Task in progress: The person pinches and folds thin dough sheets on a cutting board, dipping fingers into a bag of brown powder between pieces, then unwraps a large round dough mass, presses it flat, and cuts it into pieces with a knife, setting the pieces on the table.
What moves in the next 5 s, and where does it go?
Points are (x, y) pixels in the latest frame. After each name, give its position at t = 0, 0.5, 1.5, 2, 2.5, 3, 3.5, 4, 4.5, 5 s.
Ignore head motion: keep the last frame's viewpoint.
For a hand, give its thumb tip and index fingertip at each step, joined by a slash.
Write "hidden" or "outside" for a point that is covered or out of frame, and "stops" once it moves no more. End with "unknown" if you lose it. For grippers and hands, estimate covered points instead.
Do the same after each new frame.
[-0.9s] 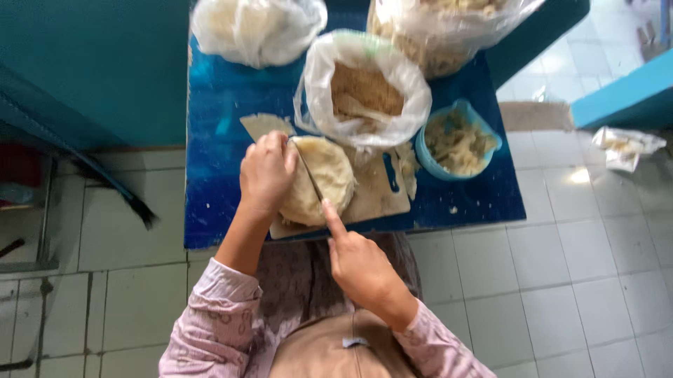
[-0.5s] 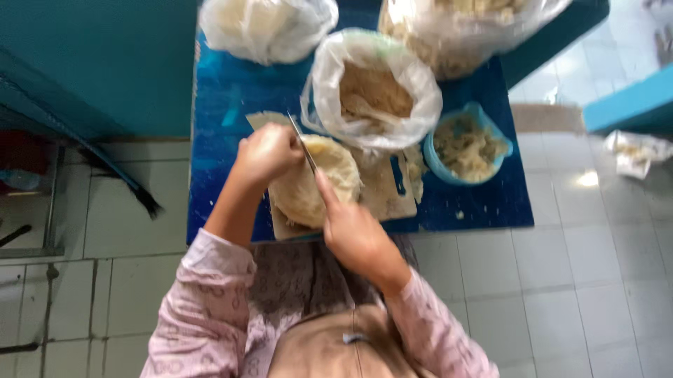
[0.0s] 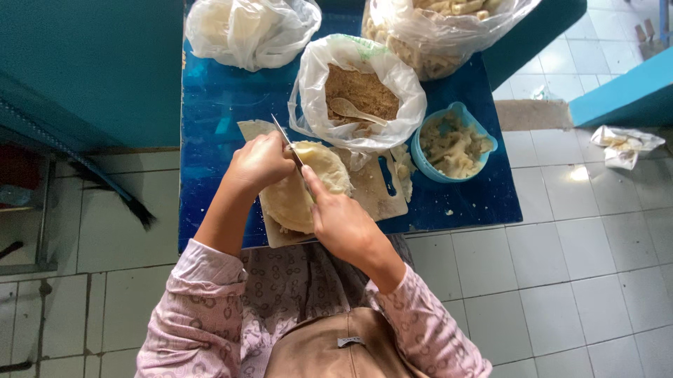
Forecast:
kitchen knife with green handle: (301, 169) (307, 179) (341, 239) (350, 250) (337, 190) (360, 205) (407, 232) (411, 238) (411, 238) (407, 229)
half-round stack of dough sheets: (283, 200) (283, 200) (289, 196) (279, 192) (230, 207) (242, 105) stops
pale stack of dough sheets: (327, 174) (327, 174) (327, 174) (327, 174) (327, 174) (327, 174) (327, 186) (328, 189) (323, 190) (334, 168)
left hand: (292, 156)/(283, 148) (288, 166)/(281, 158) (294, 174)/(282, 153) (285, 163)/(277, 149) (235, 174)/(243, 170) (232, 75)/(198, 40) (313, 168)/(319, 146) (304, 177)/(311, 151) (297, 178)/(302, 163) (314, 175)/(304, 163)
right hand: (317, 205)/(308, 163) (329, 223)/(316, 178) (361, 294)/(350, 244) (387, 313)/(375, 261) (347, 215)/(342, 180) (384, 247)/(375, 199) (425, 273)/(420, 229) (428, 275)/(424, 235) (427, 274)/(422, 235) (422, 266)/(418, 226)

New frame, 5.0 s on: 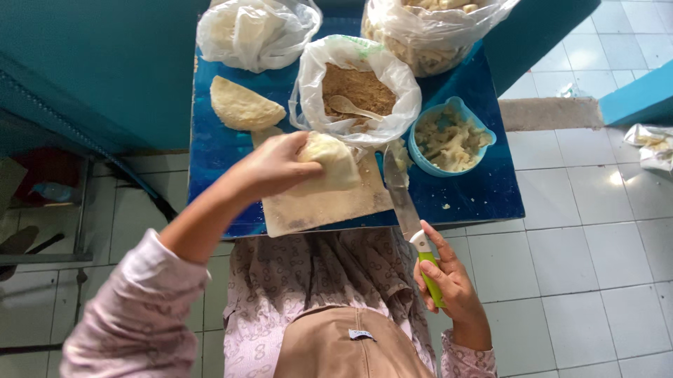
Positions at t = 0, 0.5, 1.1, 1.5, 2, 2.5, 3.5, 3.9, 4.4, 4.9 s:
kitchen knife with green handle: (411, 226) (321, 204) (324, 205) (318, 191) (321, 194) (344, 237) (356, 256) (461, 257) (463, 242) (471, 231)
pale stack of dough sheets: (328, 162) (318, 185) (329, 181) (329, 181) (329, 181) (329, 181) (329, 181) (339, 184) (338, 196) (285, 58)
quarter wedge of dough sheets: hidden hidden hidden hidden hidden (312, 189) (283, 157) (335, 177) (337, 188) (280, 51)
left hand: (316, 171)/(309, 160) (295, 181)/(274, 191) (316, 193)/(305, 165) (318, 193)/(304, 169) (317, 185)/(304, 162) (311, 179)/(301, 152) (281, 155)/(283, 131) (343, 185)/(338, 158) (331, 209)/(332, 177) (289, 51)/(275, 45)
right hand: (424, 263)/(422, 224) (329, 244)/(329, 198) (333, 251)/(332, 206) (327, 230)/(325, 185) (333, 240)/(332, 196) (354, 289)/(352, 240) (382, 303)/(376, 255) (469, 305)/(475, 255) (470, 286)/(477, 240) (474, 265)/(484, 226)

